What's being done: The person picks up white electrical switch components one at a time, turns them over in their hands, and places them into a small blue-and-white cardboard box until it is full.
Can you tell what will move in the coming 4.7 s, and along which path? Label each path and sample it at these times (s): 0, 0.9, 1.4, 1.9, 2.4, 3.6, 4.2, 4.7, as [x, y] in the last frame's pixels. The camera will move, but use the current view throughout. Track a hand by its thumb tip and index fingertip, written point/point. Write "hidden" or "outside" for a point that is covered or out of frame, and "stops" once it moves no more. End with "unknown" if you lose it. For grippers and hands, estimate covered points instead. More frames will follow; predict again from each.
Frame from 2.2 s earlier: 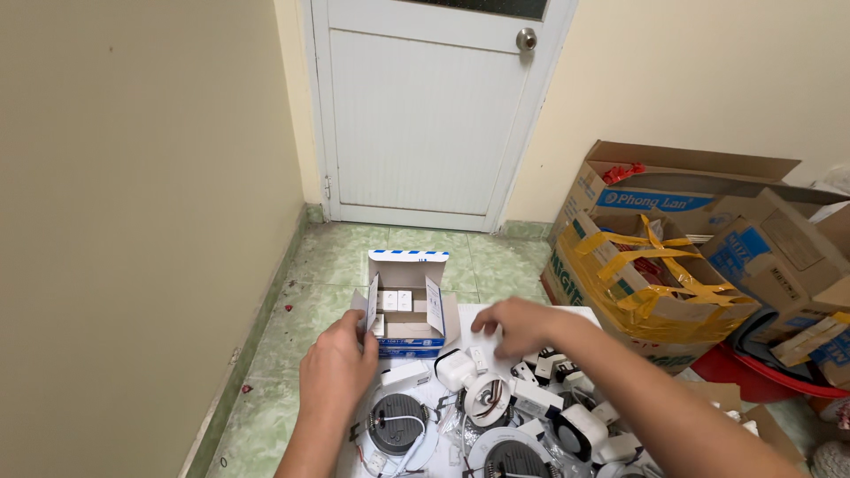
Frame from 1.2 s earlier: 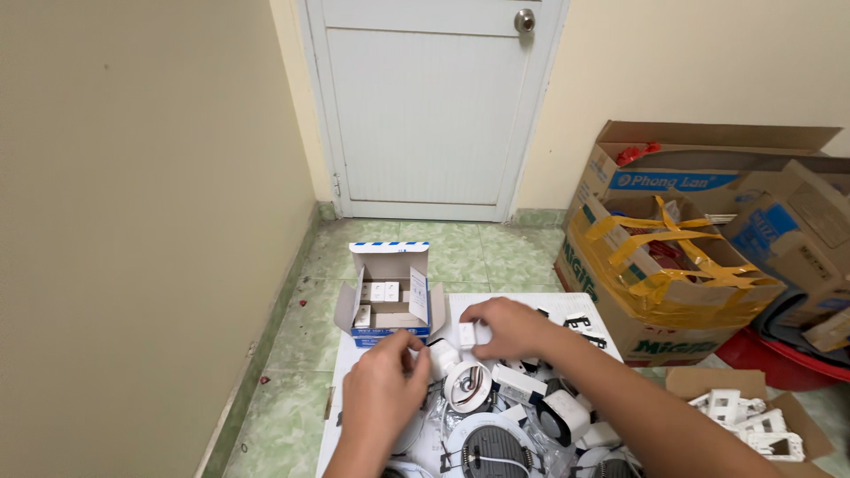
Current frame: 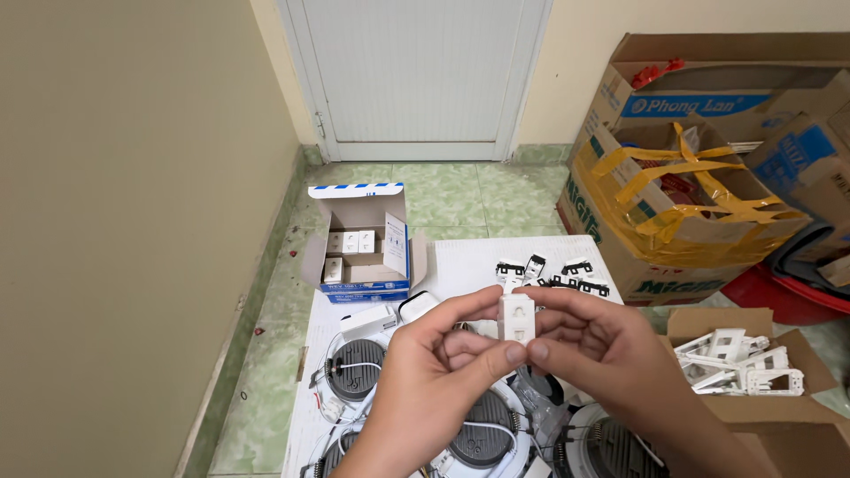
white socket module: [518, 320] [524, 335] [526, 334] [519, 332] [522, 333] [527, 339] [520, 329] [524, 335]
left hand: [518, 354]/[503, 295] [523, 367]/[517, 313] [526, 372]/[507, 295] [521, 365]/[507, 305] [524, 369]/[513, 306] [532, 374]/[522, 310] [524, 363]/[509, 303] [525, 373]/[517, 304]
right hand: [532, 349]/[517, 295] [546, 350]/[521, 309] [534, 361]/[520, 307] [530, 372]/[519, 300] [536, 356]/[519, 315] [536, 352]/[519, 314] [527, 368]/[518, 300] [522, 374]/[520, 302]

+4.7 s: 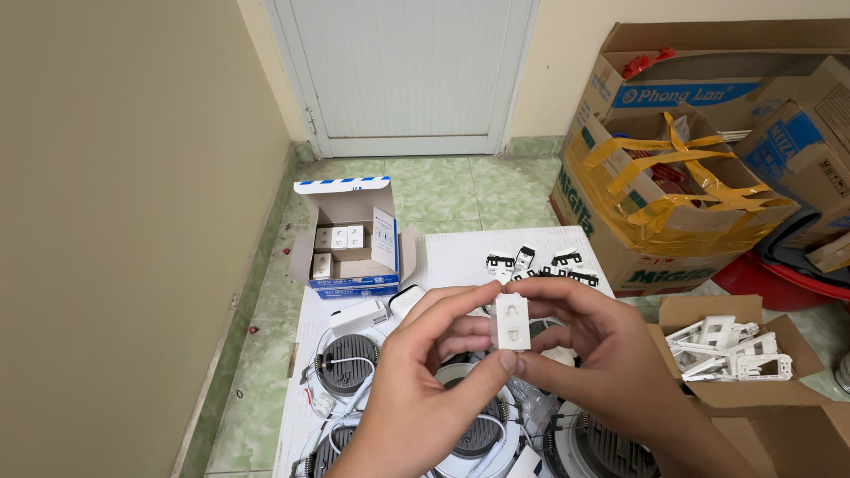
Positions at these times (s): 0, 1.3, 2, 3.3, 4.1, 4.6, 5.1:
white socket module: [511, 321] [515, 328] [507, 323] [503, 321] [505, 321] [500, 322] [404, 293]
left hand: [512, 358]/[503, 290] [502, 347]/[494, 315] [502, 345]/[491, 300] [491, 339]/[488, 298] [480, 331]/[491, 312] [477, 336]/[495, 311] [317, 290]/[311, 278]
right hand: [510, 360]/[509, 289] [504, 368]/[514, 302] [500, 357]/[506, 292] [498, 359]/[503, 293] [501, 353]/[508, 291] [497, 353]/[503, 300] [405, 320]/[405, 274]

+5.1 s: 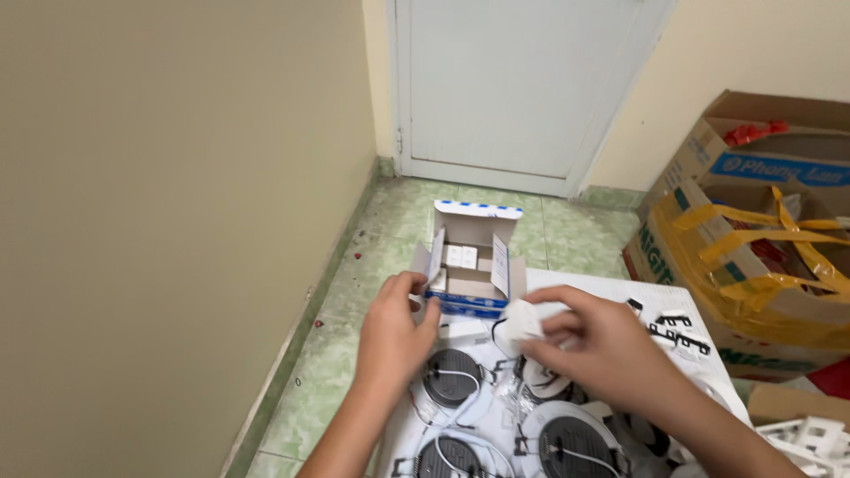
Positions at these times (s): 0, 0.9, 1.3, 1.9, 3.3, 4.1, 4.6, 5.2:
white socket module: [522, 323] [457, 285] [457, 285] [457, 285] [457, 285] hidden hidden hidden
left hand: [434, 302]/[429, 290] [437, 288]/[424, 264] [424, 280]/[421, 262] [430, 285]/[430, 259] [440, 314]/[445, 299] [441, 320]/[446, 298] [434, 300]/[439, 277] [425, 287]/[441, 280]
right hand: [524, 349]/[525, 304] [480, 262]/[496, 258] [519, 270]/[528, 205] [523, 228]/[521, 222] [491, 239]/[491, 215] [497, 299]/[490, 283] [501, 303]/[495, 290] [503, 299]/[495, 290]

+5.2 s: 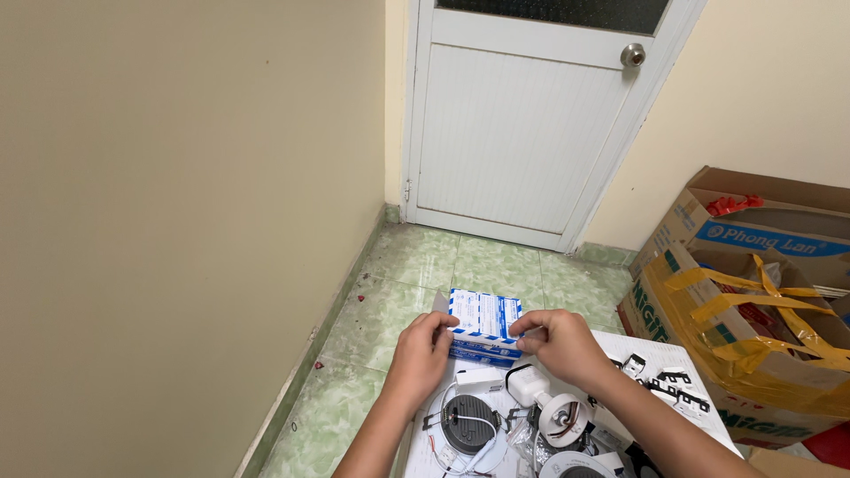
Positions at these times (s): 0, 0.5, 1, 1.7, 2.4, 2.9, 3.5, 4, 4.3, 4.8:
blue-and-white box of sockets: [485, 321] [485, 321] [484, 321] [483, 322] [484, 322] [484, 322] [483, 321] [483, 322] [480, 317] [549, 306]
empty blue-and-white box: [482, 357] [482, 357] [482, 357] [482, 357] [482, 357] [482, 357] [482, 357] [482, 357] [473, 354] [436, 300]
left hand: [444, 329]/[458, 324] [445, 331]/[457, 326] [445, 330]/[458, 324] [452, 327]/[461, 321] [449, 331]/[462, 324] [446, 334]/[462, 325] [449, 338]/[461, 331] [437, 320]/[427, 308] [437, 326]/[437, 328] [394, 307]/[394, 306]
right hand: [516, 345]/[509, 335] [519, 344]/[504, 337] [519, 344]/[500, 340] [519, 343]/[507, 337] [519, 341]/[501, 337] [522, 339]/[502, 339] [522, 348]/[500, 345] [498, 358]/[497, 297] [501, 358]/[496, 289] [556, 337]/[567, 282]

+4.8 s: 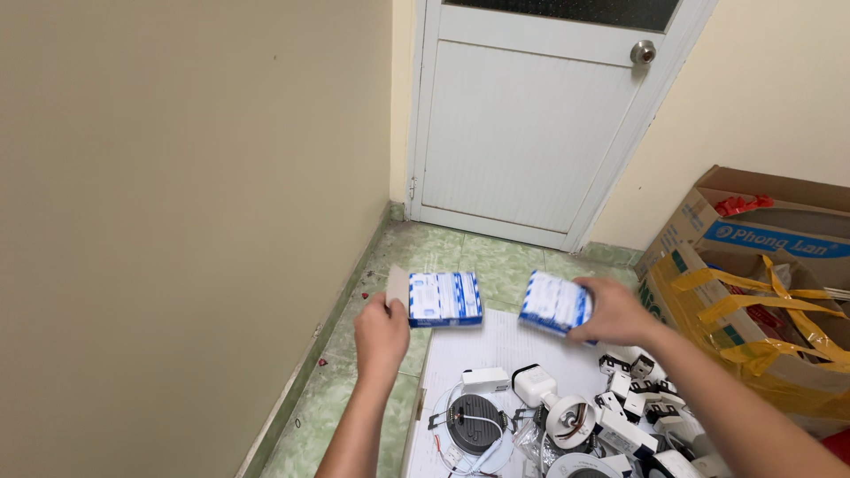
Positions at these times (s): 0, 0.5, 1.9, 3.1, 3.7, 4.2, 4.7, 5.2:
blue-and-white box of sockets: [556, 305] [501, 359] stops
empty blue-and-white box: [442, 299] [482, 303] [509, 313] stops
black-and-white switch module: hidden hidden hidden [630, 401] [630, 401] [630, 401] [627, 405] [649, 394]
left hand: [399, 305]/[399, 304] [432, 300]/[436, 300] [471, 322]/[466, 302] [425, 345]/[404, 326] [432, 407]/[409, 421] [432, 421]/[387, 394] [459, 460]/[438, 417] [613, 423]/[605, 395]
right hand: [562, 337]/[574, 281] [522, 343]/[515, 296] [539, 285]/[546, 270] [750, 338]/[734, 320] outside [792, 469]/[786, 448] [643, 430]/[629, 396] [653, 418]/[654, 394]

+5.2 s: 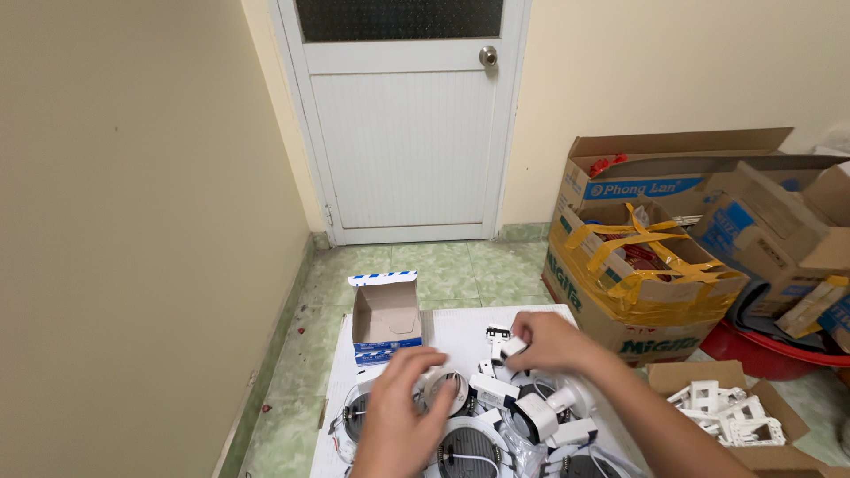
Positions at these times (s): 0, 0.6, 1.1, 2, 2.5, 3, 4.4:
left hand: [451, 380]/[448, 360] [506, 387]/[504, 345] [507, 384]/[497, 338] [507, 376]/[496, 335] stops
right hand: [511, 367]/[515, 347] [503, 377]/[527, 376] [517, 379]/[505, 341] [517, 392]/[511, 341] [527, 370]/[516, 370] [515, 389]/[508, 342] [515, 390]/[507, 345]

